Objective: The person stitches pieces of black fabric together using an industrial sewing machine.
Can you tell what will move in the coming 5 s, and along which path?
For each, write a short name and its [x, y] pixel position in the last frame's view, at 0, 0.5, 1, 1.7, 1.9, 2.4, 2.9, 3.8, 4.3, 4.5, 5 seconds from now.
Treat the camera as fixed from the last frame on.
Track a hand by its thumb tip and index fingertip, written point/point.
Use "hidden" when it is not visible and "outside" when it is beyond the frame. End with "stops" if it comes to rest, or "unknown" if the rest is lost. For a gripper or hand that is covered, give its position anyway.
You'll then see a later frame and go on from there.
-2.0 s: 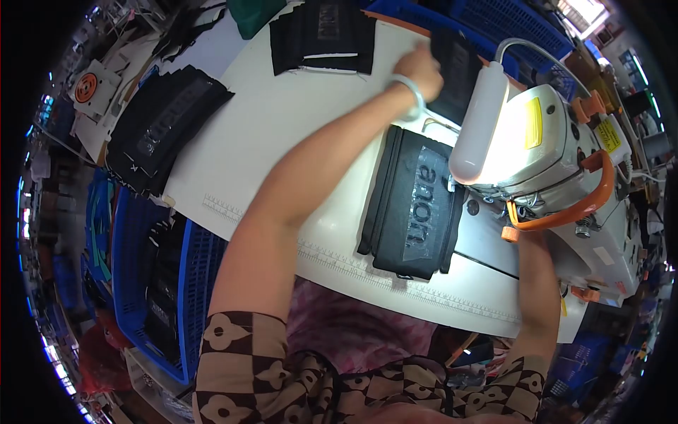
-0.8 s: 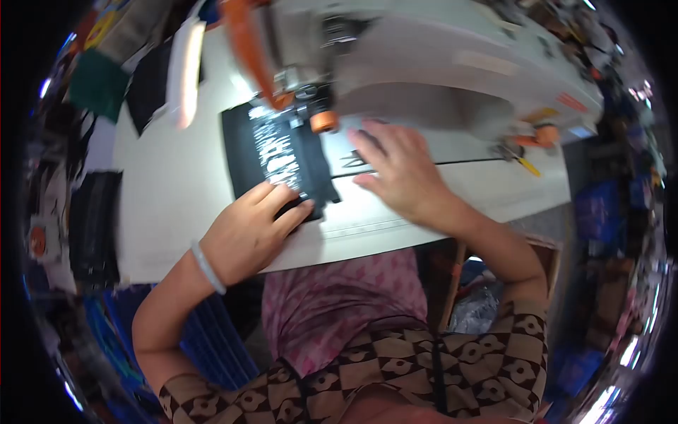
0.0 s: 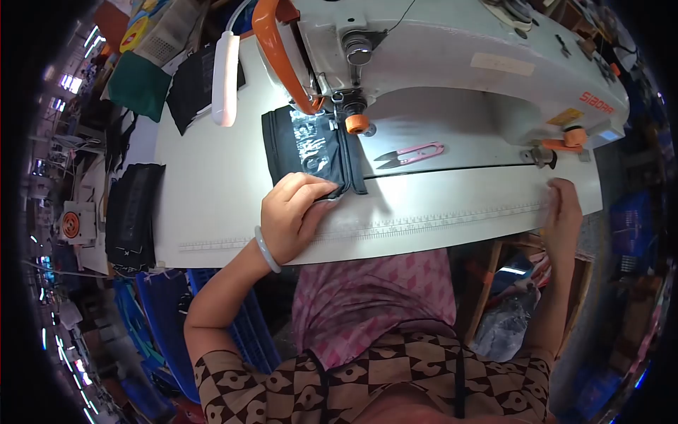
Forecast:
black fabric panel with glossy logo: [312, 151] [313, 149] [315, 150] [313, 145] [314, 143] [320, 148] [329, 155] [319, 161] [315, 156] stops
small yellow-handled screwdriver: [453, 177] [346, 192] [346, 190] [333, 190] [329, 190] [346, 197] [352, 209] [360, 201] [364, 198] [378, 192] [368, 200]
left hand: [328, 203]/[331, 188] [324, 197]/[327, 183] [323, 197]/[326, 183] [316, 188]/[319, 178] [313, 186]/[315, 177] [329, 202]/[325, 191] [297, 220]/[297, 205] [336, 226]/[349, 207] [341, 211]/[344, 195] [335, 206]/[337, 192] [335, 203]/[338, 190]
right hand: [549, 189]/[548, 182] [376, 198]/[360, 187] [375, 197]/[359, 186] [335, 193]/[331, 197] [328, 194]/[320, 207] [350, 191]/[344, 182] [359, 211]/[350, 200] [514, 171]/[513, 160] [360, 205]/[356, 184] [366, 204]/[364, 188] [382, 210]/[377, 199]

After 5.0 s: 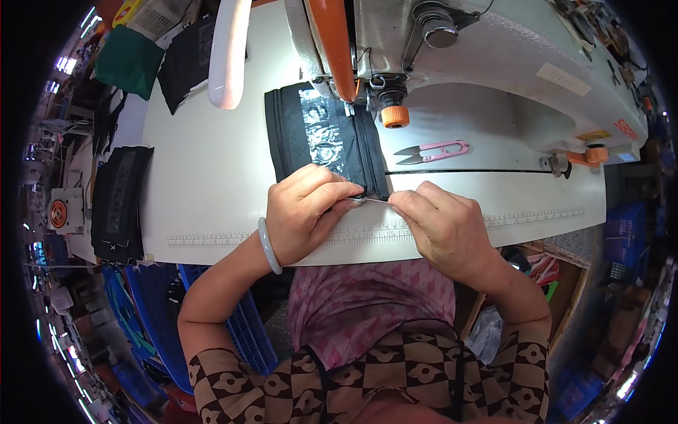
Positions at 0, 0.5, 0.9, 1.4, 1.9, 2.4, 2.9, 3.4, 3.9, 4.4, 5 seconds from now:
black fabric panel with glossy logo: [324, 139] [321, 136] [322, 133] [329, 148] [328, 149] [324, 150] [322, 146] [315, 99] [305, 67] [302, 67] [272, 145]
pink thread snips: [432, 152] [432, 152] [432, 152] [432, 152] [432, 152] [432, 154] [402, 226] [394, 172] [392, 152] stops
small yellow-handled screwdriver: [389, 202] [367, 206] [354, 202] [458, 183] [526, 172] [565, 166] stops
left hand: [351, 203]/[356, 189] [345, 197]/[347, 185] [336, 196]/[338, 184] [356, 219]/[364, 206] [342, 219]/[359, 209] [343, 224]/[355, 211] [343, 227]/[354, 212] [332, 169]/[341, 158] [322, 128]/[332, 119] [323, 131]/[332, 118] [327, 146]/[333, 128]
right hand: [403, 214]/[400, 202] [368, 213]/[361, 223] [355, 213]/[340, 223] [543, 178]/[541, 163] [538, 172]/[538, 160] [422, 170]/[418, 152] [389, 210]/[377, 201] [390, 158]/[367, 149] [385, 149]/[372, 123] [381, 147]/[371, 123] [383, 142]/[362, 124]

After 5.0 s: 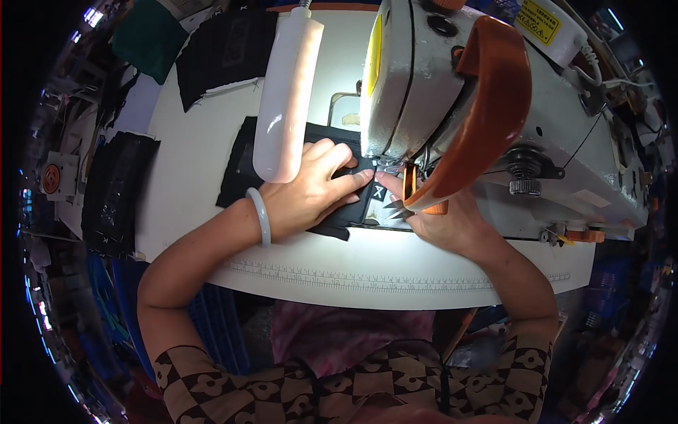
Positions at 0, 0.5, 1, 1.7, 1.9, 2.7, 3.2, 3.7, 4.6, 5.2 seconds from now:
black fabric panel with glossy logo: [293, 182] [301, 183] [303, 176] [306, 173] [306, 171] [305, 173] [303, 173] [306, 159] [299, 144] [349, 234]
pink thread snips: [407, 210] [407, 224] [407, 238] hidden hidden hidden [398, 235] [400, 222] [411, 199] [414, 220]
left hand: [350, 195]/[358, 178] [360, 196]/[370, 175] [354, 218]/[366, 202] [357, 215]/[375, 197] [355, 215]/[377, 197] [360, 215]/[378, 201] [357, 216]/[374, 200] [354, 202]/[366, 188] [342, 169]/[356, 157] [359, 202]/[370, 174]
right hand: [403, 197]/[387, 177] [407, 196]/[384, 178] [409, 226]/[389, 209] [400, 203]/[406, 185] [405, 201]/[407, 186] [408, 199]/[417, 184] [400, 223]/[383, 214] [398, 209]/[386, 198] [413, 200]/[391, 172] [427, 206]/[387, 190]

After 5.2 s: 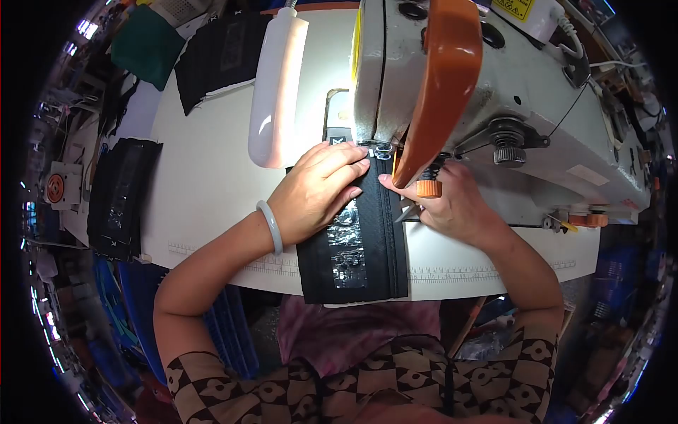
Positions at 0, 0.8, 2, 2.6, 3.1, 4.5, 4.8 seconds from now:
black fabric panel with glossy logo: [350, 225] [345, 203] [317, 116] [300, 180] [305, 164] [346, 83] [346, 83]
pink thread snips: [413, 210] [414, 221] [414, 197] [384, 217] [407, 211] hidden hidden
left hand: [357, 193]/[366, 165] [361, 258]/[365, 205] [344, 149]/[339, 113] [347, 198]/[353, 176] [353, 186]/[355, 158] [243, 143]/[241, 111] [135, 212]/[125, 197]
right hand: [426, 195]/[385, 180] [410, 205]/[387, 198] [431, 197]/[388, 168] [397, 194]/[373, 190] [410, 201]/[387, 186] [604, 231]/[605, 219] [481, 222]/[480, 227]

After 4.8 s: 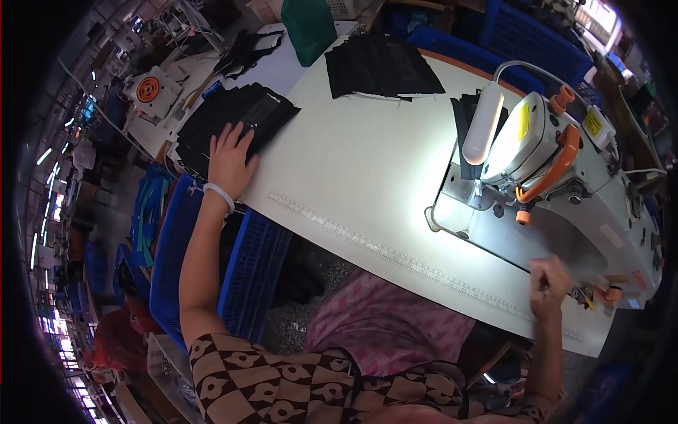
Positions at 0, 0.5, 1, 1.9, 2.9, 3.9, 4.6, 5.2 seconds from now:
black fabric panel with glossy logo: [239, 127] [317, 142] [419, 291] [419, 323] [434, 296] [427, 253] [430, 243] [441, 217]
pink thread snips: hidden hidden hidden hidden [476, 310] [487, 247] [489, 243] [493, 231]
left hand: [252, 147]/[250, 130] [309, 200]/[318, 185] [400, 286]/[403, 243] [406, 321]/[411, 316] [430, 292]/[432, 279] [453, 244]/[474, 217] [459, 231]/[473, 208] [467, 201]/[473, 183]
right hand: [538, 263]/[536, 267] [445, 206]/[429, 204] [437, 299]/[446, 280] [435, 334]/[439, 327] [452, 301]/[463, 281] [490, 236]/[482, 219] [495, 234]/[481, 216] [494, 228]/[487, 207]

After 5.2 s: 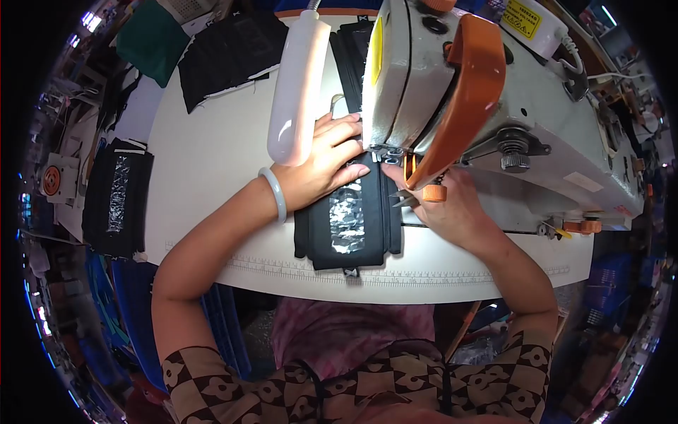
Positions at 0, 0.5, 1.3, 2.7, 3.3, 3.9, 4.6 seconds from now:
black fabric panel with glossy logo: [352, 61] [349, 51] [381, 38] [239, 42] stops
black fabric panel with glossy logo: [347, 195] [356, 192] [356, 192] [344, 183] [342, 124] [338, 106] [301, 191]
pink thread snips: [411, 198] hidden hidden [412, 272] [407, 208] [410, 197] [409, 205]
left hand: [361, 177]/[362, 150] [347, 73]/[329, 48] [354, 64]/[343, 55] [357, 261]/[368, 250] [348, 189]/[358, 180] [347, 169]/[360, 158] [355, 162]/[356, 128]
right hand: [411, 193]/[392, 172] [441, 162]/[443, 142] [435, 126]/[438, 112] [404, 254]/[395, 246] [397, 196]/[393, 176] [403, 198]/[404, 179] [411, 198]/[385, 175]

